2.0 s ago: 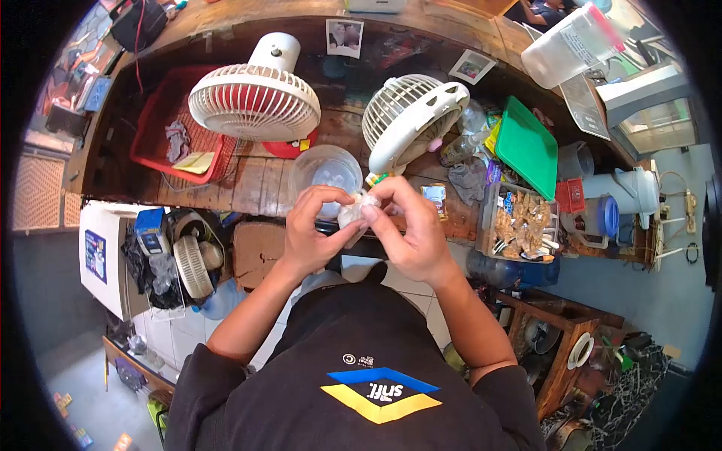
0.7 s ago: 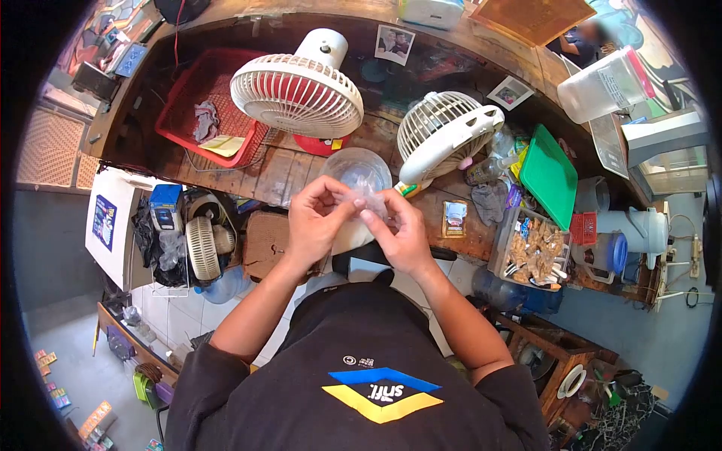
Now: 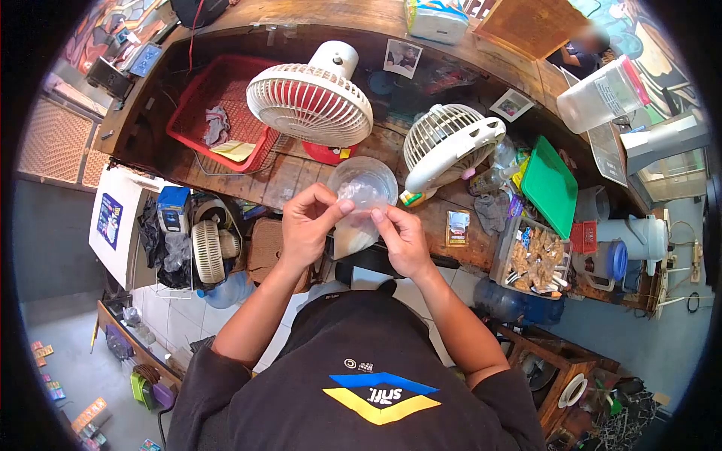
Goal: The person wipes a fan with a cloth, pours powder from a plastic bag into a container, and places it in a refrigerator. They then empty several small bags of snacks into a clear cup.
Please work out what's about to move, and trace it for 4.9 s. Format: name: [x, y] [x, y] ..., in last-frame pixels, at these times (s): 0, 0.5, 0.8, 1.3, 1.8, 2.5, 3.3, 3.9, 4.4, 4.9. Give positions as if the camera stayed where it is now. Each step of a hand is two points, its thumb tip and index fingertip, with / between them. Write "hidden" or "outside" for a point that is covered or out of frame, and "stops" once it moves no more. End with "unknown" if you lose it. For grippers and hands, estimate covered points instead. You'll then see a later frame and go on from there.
clear plastic powder bag: [355, 229] [352, 228] [352, 238] [359, 243] [360, 224] [350, 208] [344, 199] [346, 201] stops
left hand: [346, 205]/[344, 208] [350, 212]/[341, 209] [343, 213]/[337, 211] [349, 223]/[346, 212] [370, 253]/[356, 216] [340, 243]/[336, 223] [324, 221]/[310, 207] [322, 217]/[307, 201] [326, 220]/[311, 205] [327, 221]/[312, 205]
right hand: [372, 215]/[359, 215] [366, 218]/[364, 218] [370, 218]/[356, 222] [378, 222]/[364, 229] [385, 205]/[370, 205] [384, 182]/[377, 163] [388, 186]/[365, 171] [389, 187]/[368, 174] [388, 191]/[368, 178] [377, 204]/[366, 185]

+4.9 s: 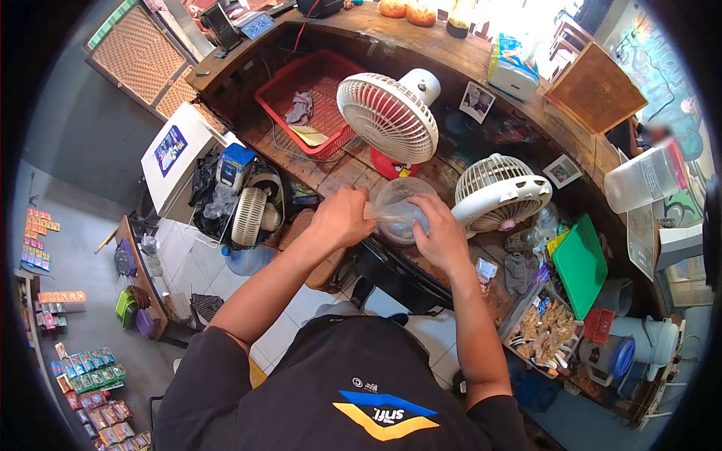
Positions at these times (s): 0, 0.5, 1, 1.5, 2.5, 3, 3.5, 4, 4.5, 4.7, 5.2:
left hand: [369, 219]/[361, 202] [370, 220]/[363, 202] [371, 218]/[366, 199] [374, 218]/[368, 197] [385, 232]/[391, 189] [373, 205]/[390, 184] [383, 211]/[393, 190] [379, 208]/[389, 196] [387, 213]/[388, 202] stops
right hand: [417, 221]/[413, 201] [407, 228]/[406, 204] [402, 226]/[402, 207] [404, 222]/[405, 209] [412, 214]/[413, 205] [418, 208]/[418, 201] [417, 212]/[422, 206] [418, 212]/[422, 204] [420, 222]/[425, 214] [417, 226]/[424, 216] [407, 236]/[412, 224]

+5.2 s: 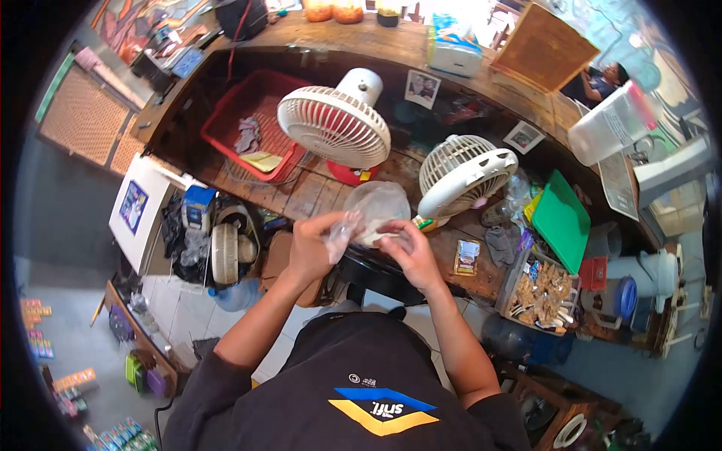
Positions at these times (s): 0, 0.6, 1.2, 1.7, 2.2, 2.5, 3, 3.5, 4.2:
clear plastic powder bag: [352, 228] [451, 285] [500, 387] [510, 422] [508, 402] [494, 384] [492, 365] hidden hidden
left hand: [355, 229]/[355, 216] [420, 295]/[435, 282] [482, 383]/[492, 376] [505, 412]/[511, 402] [535, 383]/[537, 375] [517, 366]/[516, 361] [501, 382]/[500, 376] [514, 388]/[520, 378] [370, 395]/[358, 374]
right hand: [381, 241]/[383, 227] [461, 291]/[465, 282] [509, 402]/[511, 396] [512, 432]/[510, 428] [509, 404]/[506, 405] [493, 387]/[492, 390] [480, 379]/[484, 380] [485, 379]/[487, 374] [421, 366]/[429, 351]

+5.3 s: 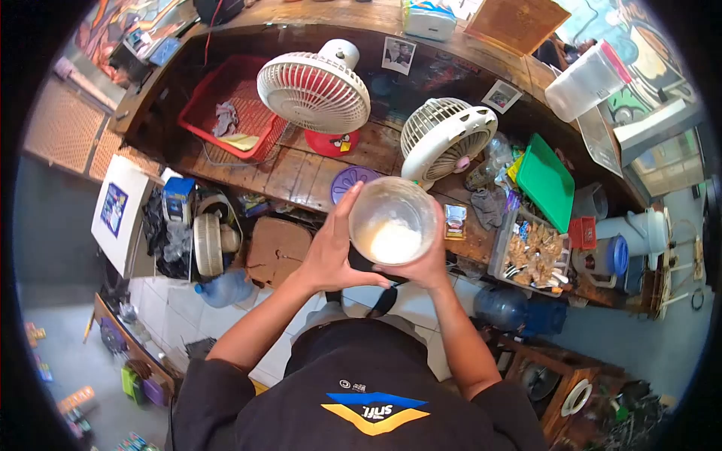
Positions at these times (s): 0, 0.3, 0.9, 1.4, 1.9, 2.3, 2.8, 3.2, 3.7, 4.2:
round clear plastic container: [393, 222] [405, 232] [406, 256] [406, 255] [410, 273] [405, 282] [437, 322] [478, 385] [491, 405] [528, 409]
round purple lid: [351, 184] [359, 194] [368, 194] [373, 192] [372, 212] [400, 275] [424, 303] [457, 354] [463, 368] [493, 382]
left hand: [388, 282]/[358, 188] [351, 201]/[344, 165] [366, 226]/[369, 166] [368, 219]/[373, 166] [369, 250]/[384, 174] [380, 307]/[434, 260] [421, 353]/[480, 318] [467, 417]/[520, 391] [523, 393]/[509, 386] [558, 397]/[548, 390]
right hand: [377, 265]/[429, 195] [375, 267]/[434, 219] [373, 283]/[444, 251] [372, 283]/[444, 251] [376, 299]/[451, 271] [369, 303]/[441, 276] [404, 339]/[472, 324] [454, 407]/[509, 385] [477, 433]/[522, 422] [532, 432]/[543, 419]

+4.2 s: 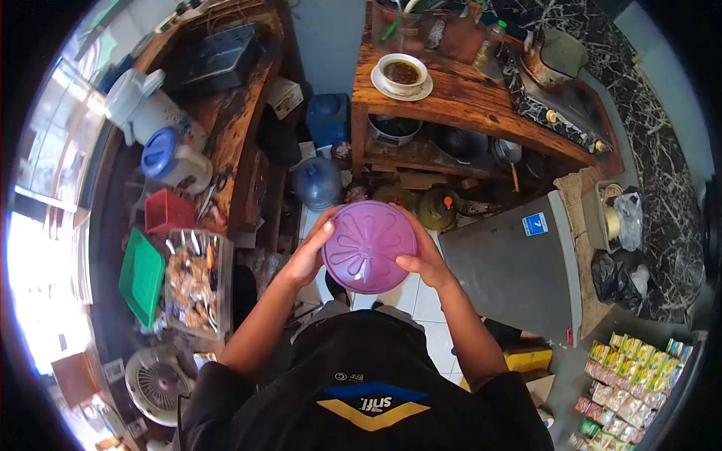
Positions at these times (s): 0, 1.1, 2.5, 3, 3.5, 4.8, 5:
round clear plastic container: [369, 249] [475, 174] [544, 242] hidden hidden hidden hidden
round purple lid: [369, 246] [477, 171] [549, 236] hidden hidden hidden hidden
grey refrigerator door: [513, 268] [531, 269] [485, 341] [506, 316] [504, 260] hidden hidden
left hand: [331, 221]/[342, 208] [465, 140]/[466, 156] [557, 227]/[546, 232] [532, 240]/[526, 240] [397, 176]/[395, 173] [254, 357]/[248, 355] [235, 367]/[230, 366]
right hand: [398, 260]/[393, 204] [547, 209]/[564, 212] [487, 330]/[497, 331] [486, 266]/[513, 259] [491, 231]/[521, 197] [275, 330]/[239, 314] [250, 349]/[218, 332]

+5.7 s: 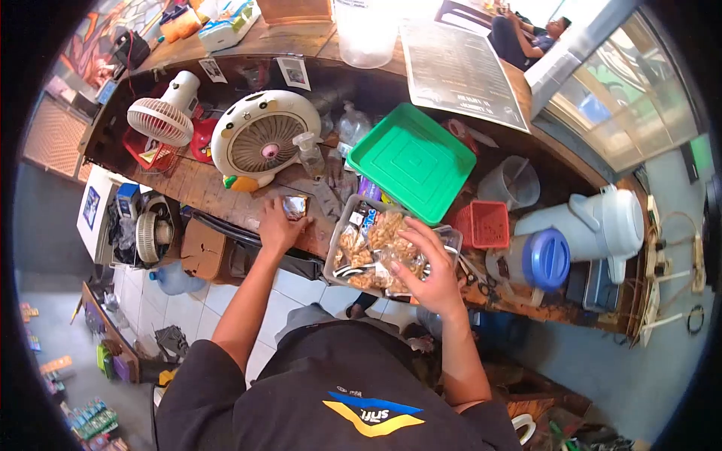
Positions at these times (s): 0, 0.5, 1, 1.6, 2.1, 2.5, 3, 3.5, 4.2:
small printed sachet: [294, 206] [322, 183] [408, 164] stops
tall clear jar with pink lid: [367, 32] [367, 32] [367, 32] [361, 52] [358, 213] [295, 224] [302, 215] [308, 210] [311, 213]
round white animal-face fan: [265, 138] [265, 138] [265, 138] [265, 138] [265, 138] [265, 138] [272, 132] [235, 134] [235, 134]
left hand: [305, 214]/[282, 194] [337, 199]/[313, 158] [375, 59]/[317, 13] [405, 93]/[343, 39] [294, 228]/[304, 192] [231, 199]/[214, 173] [227, 160]/[219, 139] [240, 205]/[233, 166] [293, 244]/[309, 202]
right hand: [396, 264]/[403, 233] [396, 248]/[394, 219] [434, 245]/[438, 219] [431, 245]/[445, 203] [329, 279]/[374, 196] [262, 271]/[299, 210] [263, 252]/[305, 213] [275, 238]/[314, 205] [282, 230]/[319, 199]

